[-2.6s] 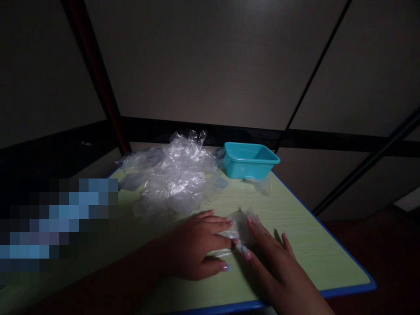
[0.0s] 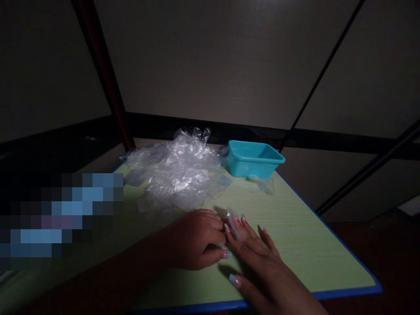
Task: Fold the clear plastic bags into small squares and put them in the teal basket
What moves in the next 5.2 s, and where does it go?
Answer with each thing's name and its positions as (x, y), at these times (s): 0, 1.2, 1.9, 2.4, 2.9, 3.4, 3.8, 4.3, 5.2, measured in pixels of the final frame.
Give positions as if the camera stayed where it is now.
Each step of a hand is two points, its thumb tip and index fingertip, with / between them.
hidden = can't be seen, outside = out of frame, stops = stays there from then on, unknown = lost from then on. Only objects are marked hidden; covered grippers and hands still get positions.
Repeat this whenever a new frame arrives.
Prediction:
folded clear plastic bag: (232, 227) (226, 233) (224, 234) (224, 234) (224, 234) (226, 235) stops
right hand: (236, 273)/(227, 228) (244, 266)/(229, 235) (242, 263)/(223, 235) (245, 265)/(222, 238) (240, 282)/(220, 243) (238, 289)/(219, 250) (238, 288)/(221, 247) (245, 292)/(230, 246) (246, 280)/(236, 235)

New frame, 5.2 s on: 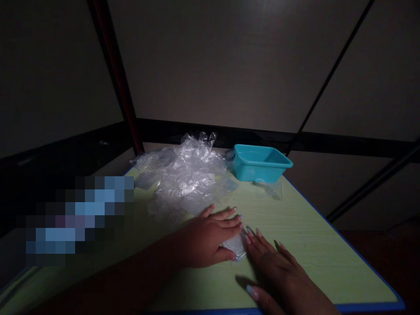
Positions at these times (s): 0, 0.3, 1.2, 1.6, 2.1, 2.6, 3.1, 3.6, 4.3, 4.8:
folded clear plastic bag: (234, 243) (233, 242) (234, 241) (232, 229) (240, 247) (239, 247) (237, 239) (231, 241) (230, 241) (234, 241)
left hand: (235, 261)/(247, 227) (235, 260)/(246, 223) (240, 272)/(242, 220) (255, 302)/(260, 238) (255, 286)/(250, 231) (250, 288)/(249, 234) outside/(257, 249) outside/(249, 264) (235, 296)/(248, 262) (226, 238)/(240, 224)
right hand: (255, 287)/(244, 241) (251, 294)/(241, 246) (242, 295)/(228, 255) (243, 302)/(227, 257) (239, 299)/(226, 253) (243, 300)/(230, 260) (264, 263)/(254, 230) (229, 275)/(230, 231) (233, 269)/(234, 230) (232, 282)/(223, 242)

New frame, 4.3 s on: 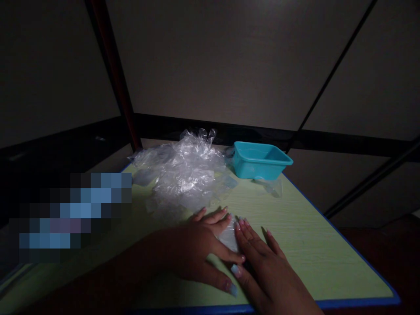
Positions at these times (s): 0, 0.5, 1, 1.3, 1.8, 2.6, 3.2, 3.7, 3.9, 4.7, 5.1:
folded clear plastic bag: (229, 238) (233, 238) (232, 237) (234, 241) (235, 239) (237, 242) (229, 231) (236, 236) (236, 238) (240, 246) (240, 251)
left hand: (235, 293)/(247, 259) (225, 235)/(239, 221) (220, 233)/(235, 215) (224, 236)/(236, 214) (240, 257)/(244, 222) (223, 233)/(238, 216) (226, 240)/(233, 214) (227, 242)/(233, 213) (226, 236)/(236, 214) (229, 258)/(241, 224) (230, 267)/(242, 223)
right hand: (233, 266)/(233, 227) (231, 279)/(223, 239) (233, 295)/(223, 248) (236, 302)/(224, 256) (234, 302)/(224, 257) (238, 298)/(228, 259) (230, 276)/(230, 227) (228, 307)/(229, 243) (235, 310)/(230, 247) (254, 232)/(257, 234) (243, 238)/(252, 242)

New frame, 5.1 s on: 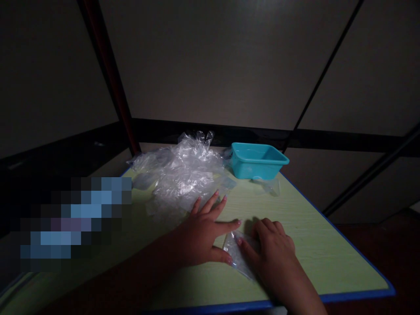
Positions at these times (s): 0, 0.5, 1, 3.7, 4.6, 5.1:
folded clear plastic bag: (240, 251) (241, 253) (239, 238) (244, 163) (241, 162) (238, 162)
left hand: (231, 267)/(241, 223) (232, 268)/(239, 218) (236, 229)/(233, 236) (241, 183)/(239, 176) (240, 182)/(238, 175) (240, 178)/(237, 171)
right hand: (243, 238)/(252, 241) (250, 246)/(247, 246) unknown

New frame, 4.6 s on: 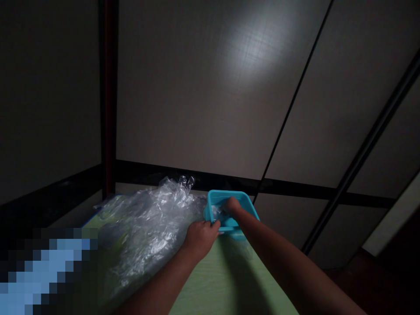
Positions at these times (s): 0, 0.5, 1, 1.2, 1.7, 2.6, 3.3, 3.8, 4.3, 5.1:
clear plastic bag strip: (241, 245) (241, 245) (241, 245) (241, 245) (239, 245) (228, 313) (206, 288) (217, 294) (221, 309) (226, 310)
left hand: (216, 235)/(214, 226) (215, 231)/(213, 222) (214, 231)/(210, 206) (210, 245)/(210, 221) (188, 254)/(194, 247) outside/(235, 288) (190, 248)/(191, 248) (173, 227)/(192, 245) outside/(217, 285) (207, 305)/(222, 276)

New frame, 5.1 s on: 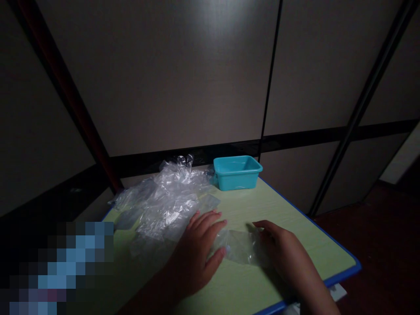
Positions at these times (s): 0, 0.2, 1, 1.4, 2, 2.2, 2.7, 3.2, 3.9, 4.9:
clear plastic bag strip: (235, 246) (235, 246) (238, 268) (229, 257) (228, 259) (222, 259) (226, 254) (234, 252) (229, 250) (227, 249)
left hand: (220, 247)/(228, 224) (251, 313)/(257, 250) (228, 257)/(218, 264) (211, 250)/(199, 255) (210, 256)/(194, 253) (205, 292)/(192, 269) (201, 261)/(183, 270) (250, 302)/(246, 242) (241, 299)/(234, 240) (255, 293)/(266, 259)
right hand: (260, 234)/(251, 228) (256, 240)/(247, 236) (254, 237)/(249, 227) (258, 230)/(253, 227) (249, 239)/(247, 218) (235, 259)/(231, 229) (246, 249)/(241, 224) (241, 254)/(240, 225) (233, 266)/(228, 236) (248, 256)/(238, 226)

